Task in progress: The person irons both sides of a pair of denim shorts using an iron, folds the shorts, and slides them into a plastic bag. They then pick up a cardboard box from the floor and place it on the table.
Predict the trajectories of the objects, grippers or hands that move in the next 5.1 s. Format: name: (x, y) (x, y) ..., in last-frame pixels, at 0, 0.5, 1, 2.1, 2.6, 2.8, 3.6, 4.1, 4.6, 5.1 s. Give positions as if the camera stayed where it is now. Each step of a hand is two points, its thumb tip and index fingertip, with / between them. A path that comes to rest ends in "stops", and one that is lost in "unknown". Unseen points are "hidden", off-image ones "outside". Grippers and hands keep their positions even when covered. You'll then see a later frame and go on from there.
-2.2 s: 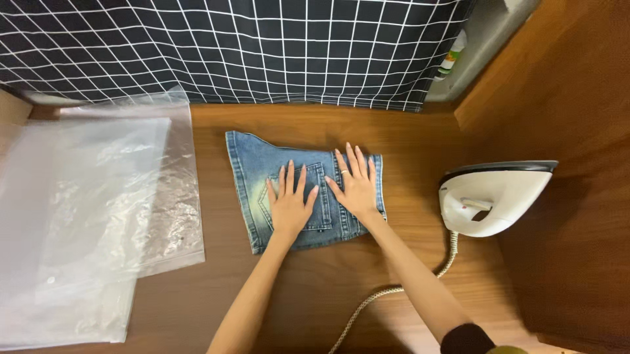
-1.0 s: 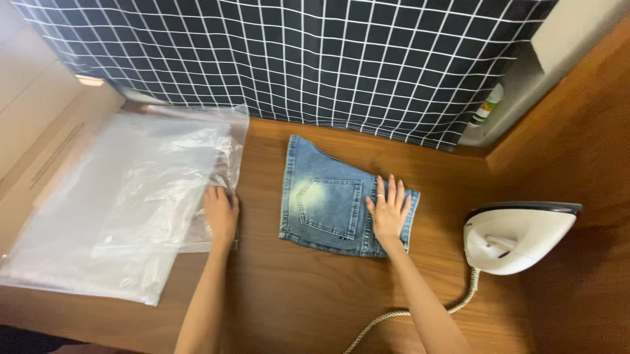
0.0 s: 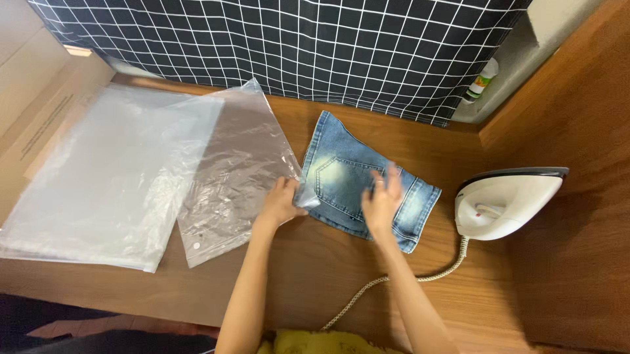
clear plastic zip bag: (231, 172) (250, 172) (259, 177) (255, 177) (255, 178) (255, 179) (253, 182) (240, 203) (238, 209) (242, 209)
left hand: (307, 215)/(298, 190) (321, 159)/(323, 159) (324, 179)/(324, 166) (324, 196)/(320, 186) (323, 196)/(320, 188) (323, 196)/(319, 189) (310, 171)/(310, 179) (313, 172)/(313, 178) (306, 177)/(311, 183) (291, 162)/(290, 181)
right hand: (368, 192)/(372, 172) (309, 190)/(309, 189) (331, 173)/(329, 160) (330, 176)/(326, 161) (328, 179)/(325, 160) (328, 179)/(326, 160) (321, 187)/(319, 191) (318, 174)/(320, 185) (302, 183)/(304, 191) (324, 167)/(325, 180)

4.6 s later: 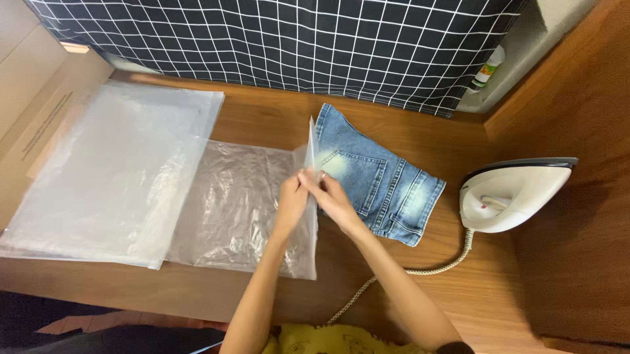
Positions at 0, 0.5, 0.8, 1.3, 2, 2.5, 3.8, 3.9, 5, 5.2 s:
folded blue denim shorts: (373, 179) (373, 179) (373, 179) (373, 179) (373, 179) (373, 179) (373, 179) (365, 176) (357, 210) (354, 212)
clear plastic zip bag: (239, 206) (244, 206) (246, 209) (252, 190) (256, 188) (237, 177) (211, 157) (211, 154) (214, 160) (214, 158)
left hand: (308, 172)/(313, 178) (292, 157)/(292, 177) (302, 160)/(299, 184) (217, 181)/(212, 185) (260, 173)/(251, 171) (248, 175)/(236, 164) (268, 173)/(272, 150) (270, 168)/(277, 152) (286, 179)/(290, 151) (281, 179)/(285, 148)
right hand: (303, 179)/(306, 186) (326, 161)/(327, 175) (315, 170)/(323, 185) (350, 167)/(358, 169) (334, 190)/(350, 163) (308, 162)/(284, 171) (349, 157)/(366, 136) (350, 152)/(371, 134) (324, 168)/(318, 148) (307, 159)/(306, 151)

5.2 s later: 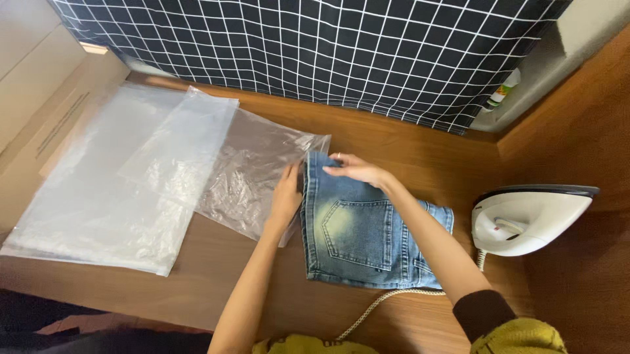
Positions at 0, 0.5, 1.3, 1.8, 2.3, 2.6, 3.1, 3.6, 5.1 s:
folded blue denim shorts: (372, 228) (366, 220) (371, 218) (368, 214) (354, 200) (351, 203) (354, 208) (336, 195) (380, 199)
clear plastic zip bag: (231, 165) (250, 151) (256, 153) (255, 158) (250, 162) (245, 163) (246, 158) (234, 161) (315, 167)
left hand: (296, 189)/(302, 158) (303, 204)/(319, 178) (290, 242)/(284, 231) (281, 234)/(282, 231) (302, 233)/(304, 232) (306, 246)/(302, 233) (306, 189)/(304, 188) (311, 192)/(308, 187) (375, 210)/(373, 205)
right hand: (325, 171)/(323, 163) (329, 158)/(337, 156) (340, 264)/(332, 234) (338, 229)/(324, 216) (315, 220)/(304, 211) (336, 226)/(335, 206) (390, 227)/(420, 226) (373, 217)/(387, 201) (403, 229)/(403, 223)

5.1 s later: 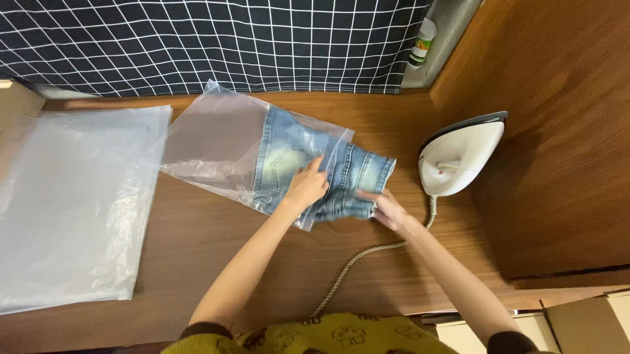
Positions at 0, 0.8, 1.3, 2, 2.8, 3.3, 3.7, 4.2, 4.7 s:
folded blue denim shorts: (320, 169) (270, 159) (241, 153) (225, 153) stops
left hand: (326, 183)/(324, 179) (329, 174)/(323, 174) (327, 178)/(320, 180) (323, 182)/(316, 186) (280, 225)/(288, 242) (298, 228)/(301, 235) (296, 224)/(301, 229) (297, 219)/(300, 230) (301, 213)/(303, 229)
right hand: (352, 194)/(353, 188) (307, 171)/(303, 172) (304, 185)/(303, 181) (335, 181)/(342, 177) (293, 212)/(293, 213) (298, 217)/(302, 223) (294, 219)/(296, 227) (299, 215)/(300, 224) (307, 198)/(302, 199)

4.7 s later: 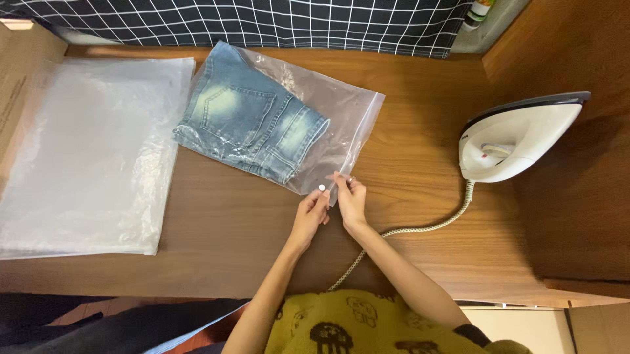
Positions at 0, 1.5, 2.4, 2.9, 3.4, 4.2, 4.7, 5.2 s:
folded blue denim shorts: (250, 117) (253, 122) (256, 124) (250, 129) (266, 128) (270, 107) (273, 117) (271, 128)
clear plastic zip bag: (280, 121) (280, 125) (281, 131) (278, 153) (288, 149) (292, 135) (290, 137) (283, 133)
left hand: (327, 191)/(328, 208) (303, 194)/(301, 206) (277, 207)/(280, 214) (227, 205)/(231, 212) (252, 195)/(239, 181) (222, 147)/(200, 125) (224, 171)/(214, 155) (229, 195)/(217, 186)
right hand: (334, 174)/(328, 175) (374, 122)/(374, 124) (393, 126)/(390, 133) (369, 145)/(366, 153) (367, 170)/(364, 165) (369, 107)/(368, 111) (359, 132)/(363, 139) (360, 157)/(360, 159)

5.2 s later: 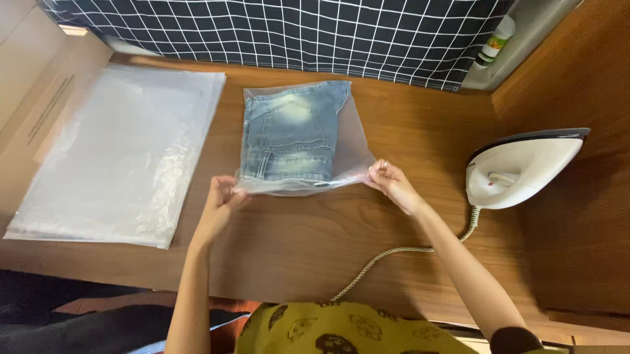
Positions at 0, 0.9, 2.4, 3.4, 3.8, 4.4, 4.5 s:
folded blue denim shorts: (290, 136) (289, 148) (156, 181) hidden hidden hidden hidden
clear plastic zip bag: (301, 141) (301, 152) (170, 178) hidden hidden hidden hidden
left hand: (246, 192)/(235, 183) (251, 199)/(246, 201) (122, 205)/(103, 213) (492, 274)/(487, 268) outside outside outside
right hand: (370, 170)/(370, 172) (353, 176)/(366, 178) (239, 182)/(240, 168) outside outside outside outside

